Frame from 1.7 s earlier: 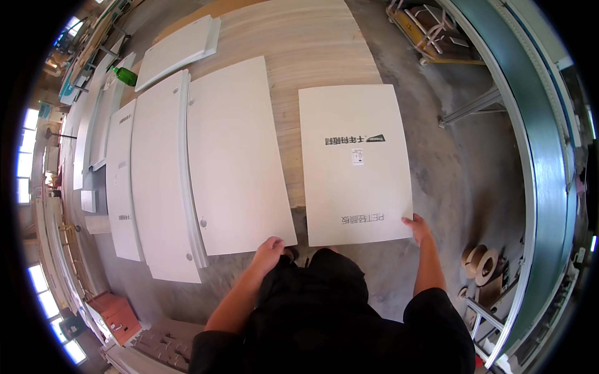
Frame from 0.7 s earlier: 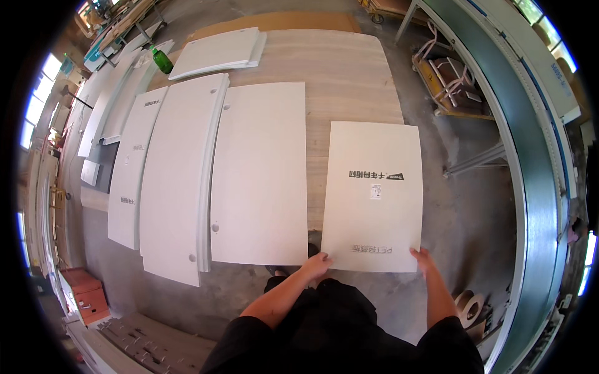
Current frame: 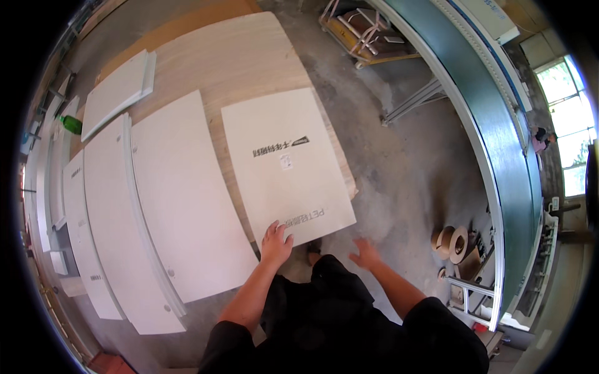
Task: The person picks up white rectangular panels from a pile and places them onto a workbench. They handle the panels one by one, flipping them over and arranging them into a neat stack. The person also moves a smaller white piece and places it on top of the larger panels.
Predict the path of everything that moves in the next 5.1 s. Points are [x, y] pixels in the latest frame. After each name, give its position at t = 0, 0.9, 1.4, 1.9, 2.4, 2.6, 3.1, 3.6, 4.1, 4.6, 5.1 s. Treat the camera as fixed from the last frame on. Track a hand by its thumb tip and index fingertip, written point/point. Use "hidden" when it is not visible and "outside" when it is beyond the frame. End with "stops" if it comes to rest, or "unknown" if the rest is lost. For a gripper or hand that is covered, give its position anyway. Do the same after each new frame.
white panel with printed logo and label: [288, 168] [275, 149] stops
short white door panels with hinge holes: [115, 92] [115, 92] [115, 92] [115, 92] [115, 92] [115, 92] [117, 91] [149, 67] [179, 46] [202, 60] [203, 137]
left hand: [291, 237]/[283, 226] [289, 203]/[256, 195] [308, 65]/[296, 68] [231, 86]/[232, 90] [225, 60]/[203, 81] [227, 59]/[205, 80] unknown
right hand: [350, 256]/[356, 240] [409, 180]/[409, 180] [403, 83]/[403, 86] [285, 11]/[285, 13] [181, 36]/[181, 39] [140, 59]/[138, 60] [139, 64]/[140, 67] [171, 46]/[174, 52] [210, 23]/[213, 30] [233, 29]/[229, 37] [174, 76]/[180, 90]

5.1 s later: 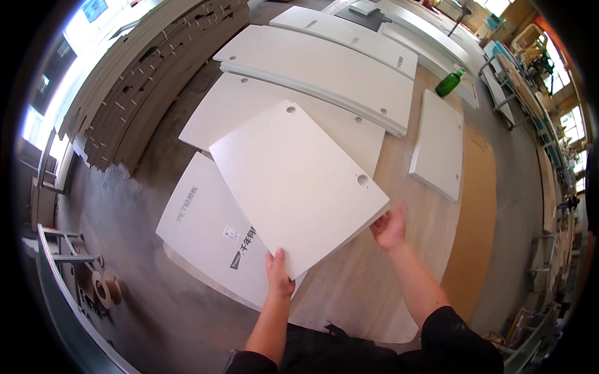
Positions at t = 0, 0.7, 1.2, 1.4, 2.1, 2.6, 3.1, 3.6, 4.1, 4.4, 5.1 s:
short white door panels with hinge holes: [292, 182] [255, 127] [261, 125] [258, 125] [250, 122] [250, 122] [250, 122] [250, 122] [250, 122] [251, 116] [224, 114]
long white door panel with hinge holes: [248, 108] [248, 108] [248, 108] [248, 108] [248, 108] [248, 108] [248, 108] [248, 108] [248, 108] [301, 91] [286, 95]
left hand: [280, 249]/[279, 240] [235, 161]/[234, 167] [241, 149]/[224, 150] [237, 156]/[229, 153] [252, 371]/[253, 371] [206, 364]/[207, 361] [142, 307]/[143, 305] [102, 189]/[106, 191] [191, 79]/[190, 84] [234, 81]/[231, 92] [213, 84]/[208, 95]
right hand: [396, 202]/[377, 201] [301, 160]/[317, 136] [286, 173]/[304, 149] [292, 175]/[304, 152] [360, 309]/[373, 297] [244, 269]/[245, 264] [168, 249]/[171, 247] [170, 174]/[173, 177] [198, 160]/[201, 164] [207, 151]/[211, 151] [176, 148]/[179, 149]

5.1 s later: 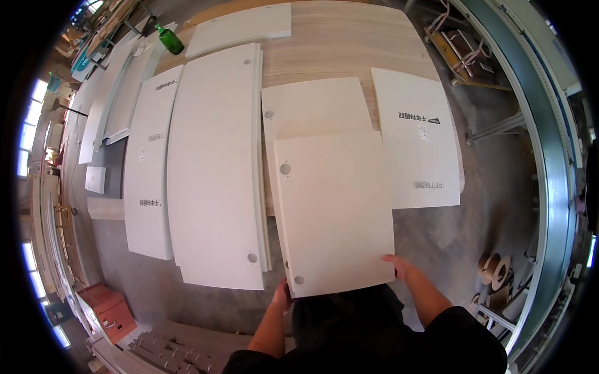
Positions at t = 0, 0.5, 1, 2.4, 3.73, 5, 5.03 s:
short white door panels with hinge holes: [335, 212] [335, 214] [344, 221] [135, 354] [69, 284] [78, 296] [78, 296]
long white door panel with hinge holes: [316, 110] [320, 113] [326, 107] [84, 342] [50, 283] [80, 320] [81, 320]
left hand: [286, 276]/[299, 276] [286, 222]/[279, 221] [293, 220]/[289, 222] [156, 372]/[155, 360] [78, 298]/[81, 295] [89, 302]/[90, 299] [88, 302]/[90, 298]
right hand: [382, 255]/[376, 257] [385, 223]/[375, 229] [398, 229]/[393, 228] [145, 322]/[146, 308] [69, 264]/[72, 261] [73, 288]/[76, 286] [74, 289]/[76, 286]

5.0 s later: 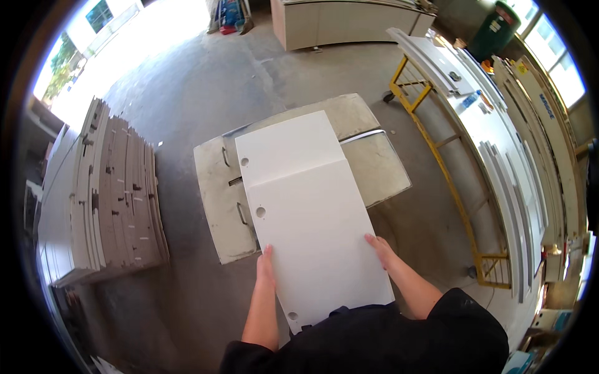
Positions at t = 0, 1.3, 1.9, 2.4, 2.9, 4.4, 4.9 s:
short white door panels with hinge holes: [318, 244] [295, 204] [297, 211] [296, 206] stops
long white door panel with hinge holes: [288, 147] [263, 123] [265, 127] [265, 124] stops
left hand: [269, 245]/[279, 246] [277, 266]/[270, 265] [273, 275]/[269, 269] [271, 270]/[267, 267] [278, 312]/[270, 311] outside outside
right hand: [368, 234]/[363, 240] [355, 226]/[358, 225] [352, 239]/[353, 228] [351, 236]/[352, 224] [326, 227]/[323, 208] outside outside

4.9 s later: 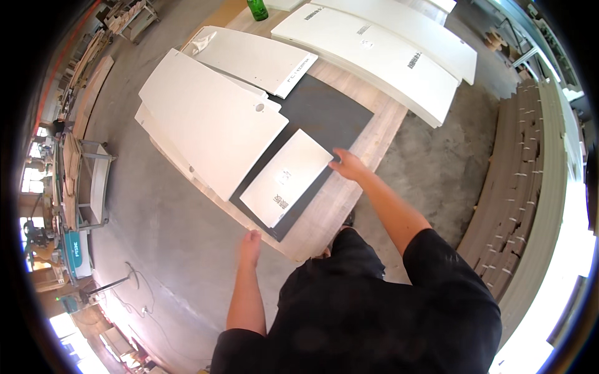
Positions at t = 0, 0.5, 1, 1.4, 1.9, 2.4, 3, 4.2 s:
small narrow white panels: [286, 178] [287, 204] [287, 249] [312, 352] outside outside outside outside
left hand: [257, 231]/[256, 232] [257, 224]/[253, 225] [257, 232]/[258, 231] [319, 323]/[319, 308] outside/[322, 366] outside outside outside
right hand: [330, 166]/[335, 151] [327, 196]/[338, 186] [321, 264]/[330, 265] [305, 366]/[308, 360] outside outside outside outside

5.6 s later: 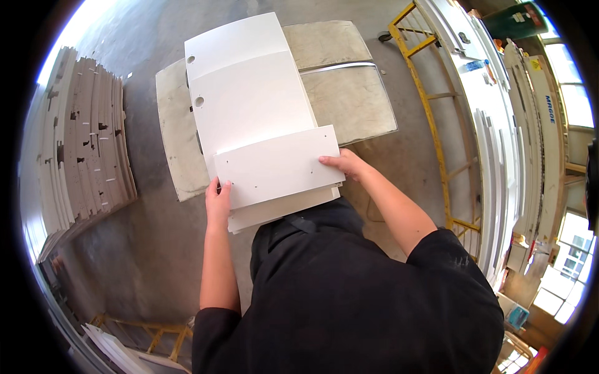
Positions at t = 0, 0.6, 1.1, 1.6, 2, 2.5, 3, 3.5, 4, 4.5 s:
small narrow white panels: [278, 167] [290, 194] [281, 156] [251, 62] [235, 46] [237, 55] [236, 53] [238, 53] [242, 57] [242, 57]
left hand: [227, 182]/[223, 177] [194, 198]/[219, 201] [202, 162]/[221, 154] [198, 79]/[200, 76] [191, 65]/[187, 64] [193, 78]/[189, 82] [194, 87]/[187, 88] [192, 90]/[186, 90] [201, 116]/[187, 113] [247, 189]/[237, 185]
right hand: [320, 158]/[321, 156] [342, 191]/[342, 176] [327, 162]/[329, 153] [294, 47]/[295, 59] [268, 33]/[278, 36] [273, 47]/[286, 42] [275, 59]/[287, 47] [277, 59]/[289, 51] [276, 99]/[288, 78] [308, 183]/[326, 162]

